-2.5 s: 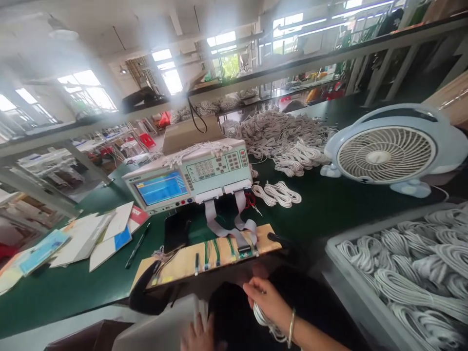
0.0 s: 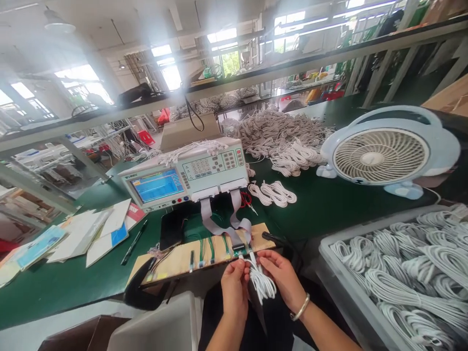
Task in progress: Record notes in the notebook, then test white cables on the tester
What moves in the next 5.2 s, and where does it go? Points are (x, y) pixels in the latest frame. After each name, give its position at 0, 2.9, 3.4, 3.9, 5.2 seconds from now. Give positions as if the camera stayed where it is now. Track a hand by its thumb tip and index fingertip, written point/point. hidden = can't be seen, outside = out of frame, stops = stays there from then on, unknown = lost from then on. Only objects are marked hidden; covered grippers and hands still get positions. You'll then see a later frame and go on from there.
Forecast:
coiled white cable: hidden hidden hidden (264, 288) (270, 304)
coiled white cable: hidden hidden hidden (277, 329) (289, 315)
right hand: (260, 257)/(258, 255) (402, 305)/(385, 297) (409, 307)/(395, 302) (268, 303)/(270, 292) (258, 266)/(257, 271)

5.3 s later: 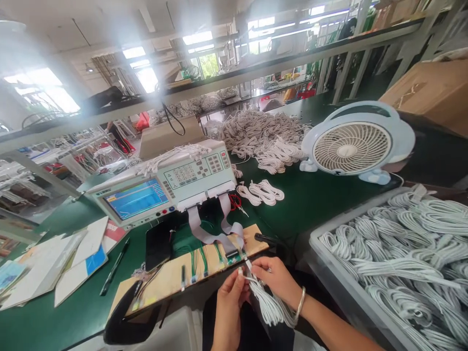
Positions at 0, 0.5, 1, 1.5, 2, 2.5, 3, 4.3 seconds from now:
coiled white cable: (267, 305) (262, 299) (254, 299) (253, 299) (252, 298) (248, 289) (247, 315) hidden
coiled white cable: (285, 314) (281, 305) (288, 314) (283, 311) (278, 311) (266, 288) (259, 317) (265, 294)
left hand: (242, 273)/(244, 269) (239, 269)/(240, 276) (240, 266)/(238, 274) (237, 265)/(237, 272) (237, 265)/(237, 271) (231, 256)/(243, 262) (233, 283)/(244, 278) (245, 275)/(245, 283)
right hand: (252, 267)/(250, 272) (248, 262)/(247, 268) (256, 268)/(253, 270) (255, 267)/(253, 269) (254, 265)/(251, 267) (243, 258)/(248, 269) (239, 291)/(251, 303) (250, 266)/(249, 268)

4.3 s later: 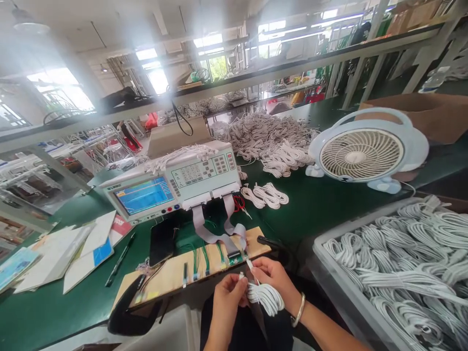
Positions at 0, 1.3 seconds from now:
coiled white cable: (265, 297) (256, 295)
left hand: (247, 277)/(245, 285) (240, 266)/(239, 275)

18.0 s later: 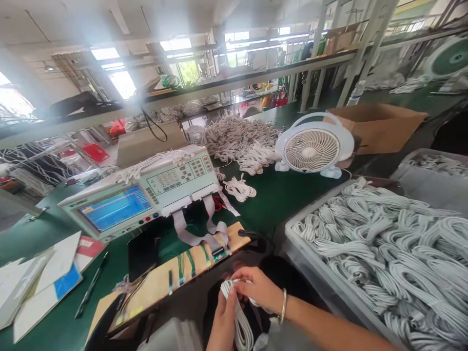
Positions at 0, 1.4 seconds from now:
coiled white cable: (240, 320) (243, 303)
right hand: (233, 284)/(230, 282) (245, 289)/(241, 281)

